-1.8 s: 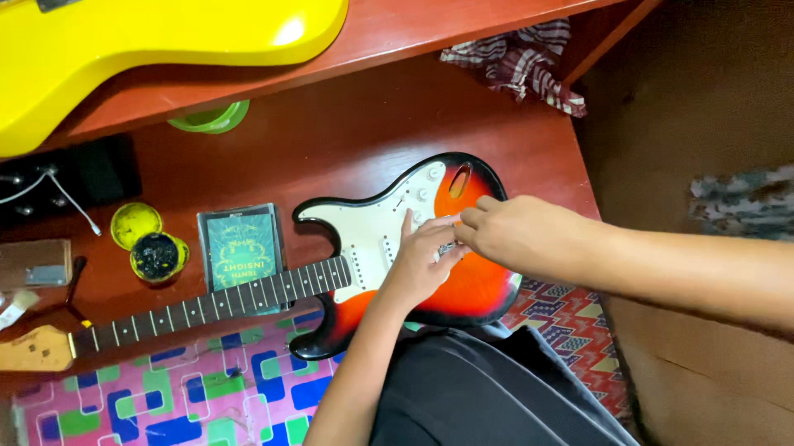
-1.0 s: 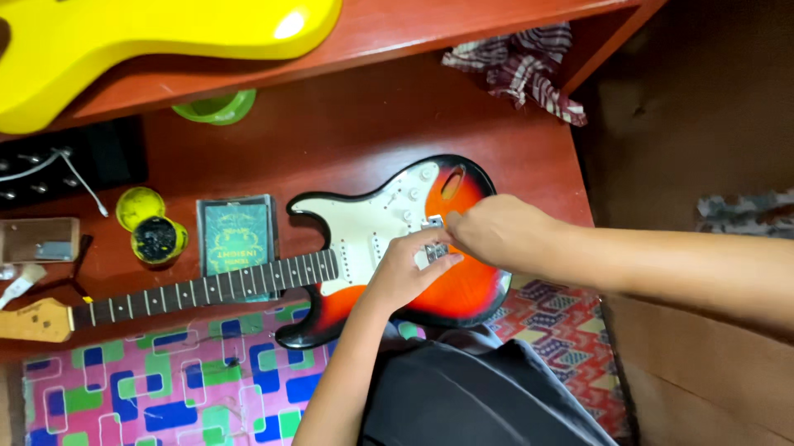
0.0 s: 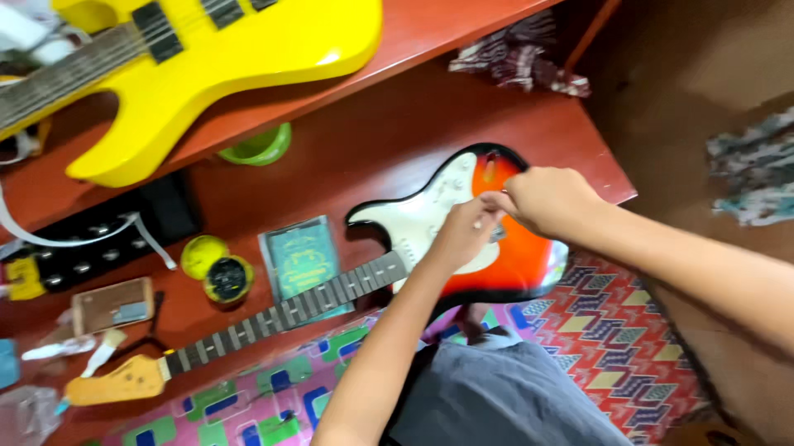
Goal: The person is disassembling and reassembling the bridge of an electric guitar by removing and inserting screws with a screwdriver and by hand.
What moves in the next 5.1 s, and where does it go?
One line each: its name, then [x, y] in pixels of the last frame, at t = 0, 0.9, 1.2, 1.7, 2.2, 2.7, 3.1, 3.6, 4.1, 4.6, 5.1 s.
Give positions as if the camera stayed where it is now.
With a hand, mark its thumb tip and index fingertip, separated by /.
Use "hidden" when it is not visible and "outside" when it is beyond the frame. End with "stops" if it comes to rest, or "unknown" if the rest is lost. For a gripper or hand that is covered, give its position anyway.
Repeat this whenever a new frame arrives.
red-handled screwdriver: hidden [232, 409] [99, 438] outside outside outside outside outside [85, 389] [138, 353] [128, 370]
small metal screw: hidden hidden hidden hidden hidden hidden hidden outside [93, 398] [212, 289] [217, 289]
left hand: [497, 217]/[507, 210] [227, 423]/[234, 420] outside outside outside outside outside outside [101, 390]/[115, 377] [163, 333]/[173, 329] [151, 350]/[161, 350]
right hand: [490, 200]/[521, 207] [230, 397]/[236, 408] outside/[90, 442] [50, 413]/[62, 410] [33, 426]/[39, 420] [58, 424]/[55, 424] [67, 410]/[69, 412] outside [93, 402]/[98, 403] [221, 292]/[220, 288] [228, 284]/[235, 282]

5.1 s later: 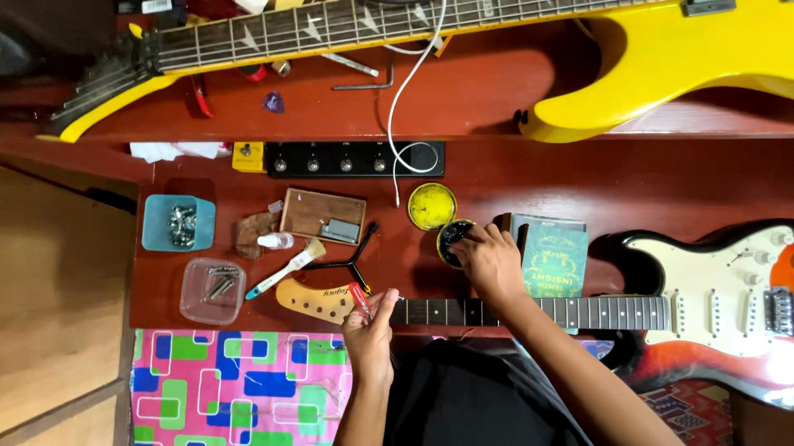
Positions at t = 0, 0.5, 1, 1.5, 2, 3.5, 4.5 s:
red-handled screwdriver: [360, 300] [427, 271] [554, 244] [539, 247] [578, 286] outside outside
small metal screw: [489, 263] [518, 274] [772, 311] outside [780, 303] hidden hidden
left hand: [390, 291]/[390, 292] [458, 272]/[453, 272] [559, 257]/[550, 254] [557, 256]/[535, 256] [600, 289]/[574, 290] outside [775, 309]/[774, 307]
right hand: [455, 246]/[456, 246] [528, 281]/[522, 277] [783, 321]/[783, 316] outside outside/[791, 306] outside outside

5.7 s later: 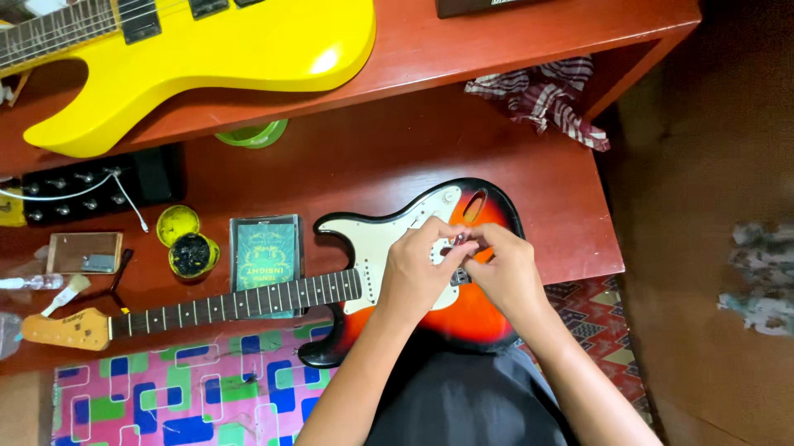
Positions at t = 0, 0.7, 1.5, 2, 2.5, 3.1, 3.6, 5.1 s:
left hand: [473, 248]/[468, 229] [467, 251]/[471, 241] [471, 251]/[478, 239] [464, 253]/[472, 248] [459, 250]/[472, 245] [458, 256]/[467, 246] [450, 253]/[463, 250] [471, 249]/[476, 238]
right hand: [470, 250]/[465, 236] [462, 251]/[472, 236] [470, 248]/[487, 231] [473, 246]/[477, 238] [470, 249]/[471, 231] [473, 245]/[471, 235] [467, 246]/[467, 237] [477, 237]/[488, 238]

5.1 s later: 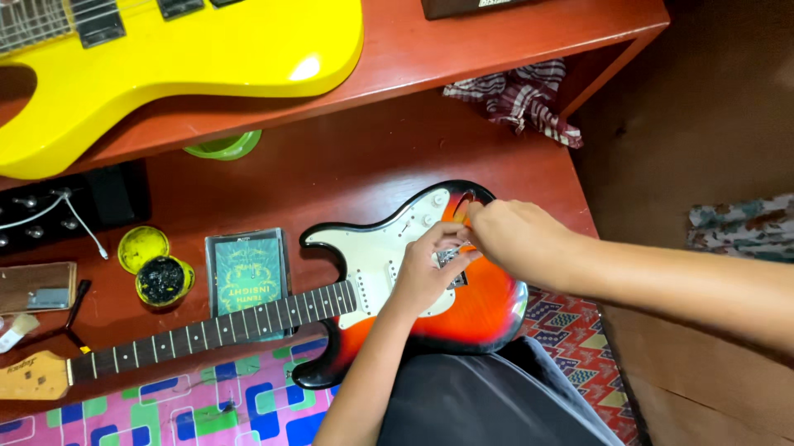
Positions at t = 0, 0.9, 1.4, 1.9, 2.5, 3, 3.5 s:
red-handled screwdriver: hidden hidden [453, 244] [461, 248] [473, 246] hidden hidden
left hand: [475, 248]/[478, 236] [463, 249]/[476, 247] [450, 251]/[467, 244] [441, 252]/[455, 256] [471, 253]/[483, 240] stops
right hand: [477, 236]/[488, 236] [485, 245]/[476, 239] [492, 250]/[487, 242] [486, 251]/[485, 245] [490, 253]/[497, 243] [503, 238]/[493, 236] [485, 242]/[482, 235]

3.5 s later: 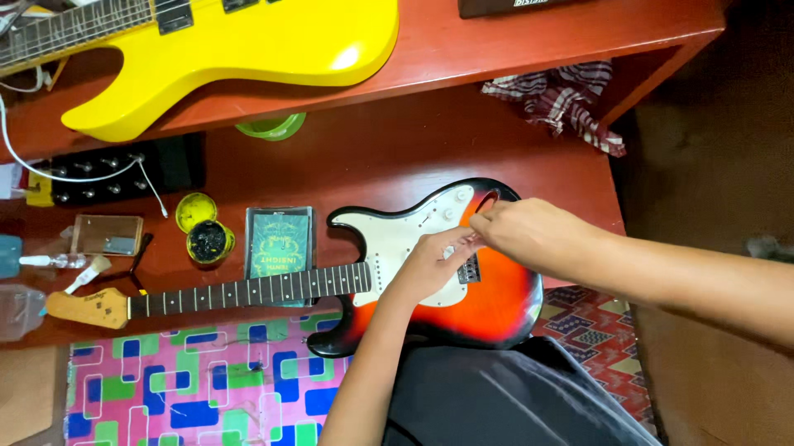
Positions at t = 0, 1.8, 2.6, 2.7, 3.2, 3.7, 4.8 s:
red-handled screwdriver: hidden [619, 346] [512, 267] [509, 267] [508, 266] [505, 267] [523, 265]
left hand: [474, 244]/[487, 238] [295, 249]/[303, 241] [459, 269]/[468, 260] [459, 269]/[469, 260] [461, 272]/[475, 258] [463, 270]/[476, 252] [462, 273]/[465, 270]
right hand: [493, 237]/[491, 230] [626, 311]/[592, 325] [494, 262]/[489, 270] [496, 264]/[490, 271] [495, 268]/[488, 274] [496, 267]/[488, 273] [518, 251]/[511, 264]

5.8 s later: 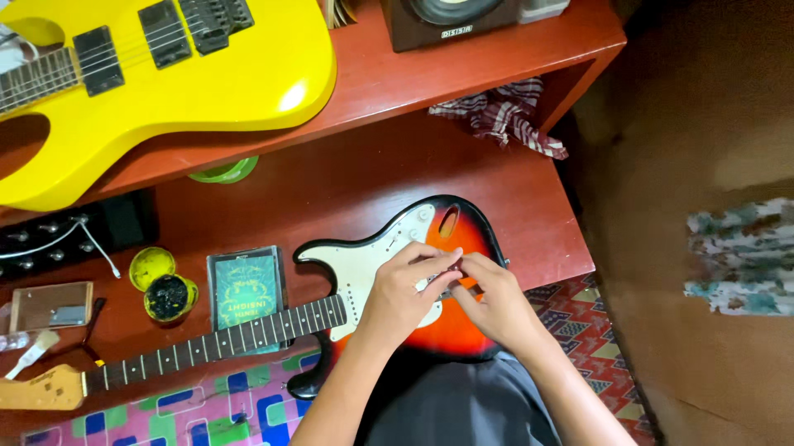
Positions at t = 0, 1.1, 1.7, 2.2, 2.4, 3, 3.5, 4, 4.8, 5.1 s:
left hand: [458, 275]/[461, 255] [444, 276]/[448, 251] [453, 282]/[451, 264] [452, 281]/[455, 265] [449, 280]/[454, 268] [453, 289]/[455, 272] [446, 281]/[452, 270] [442, 282]/[448, 276] [442, 279]/[448, 275] [440, 275]/[450, 275]
right hand: [451, 281]/[452, 279] [454, 272]/[461, 268] [449, 273]/[457, 266] [448, 280]/[463, 275] [461, 283]/[466, 277] [454, 279]/[463, 271] [444, 278]/[465, 268] [455, 271]/[461, 271] [440, 274]/[455, 268] [449, 269]/[456, 275]

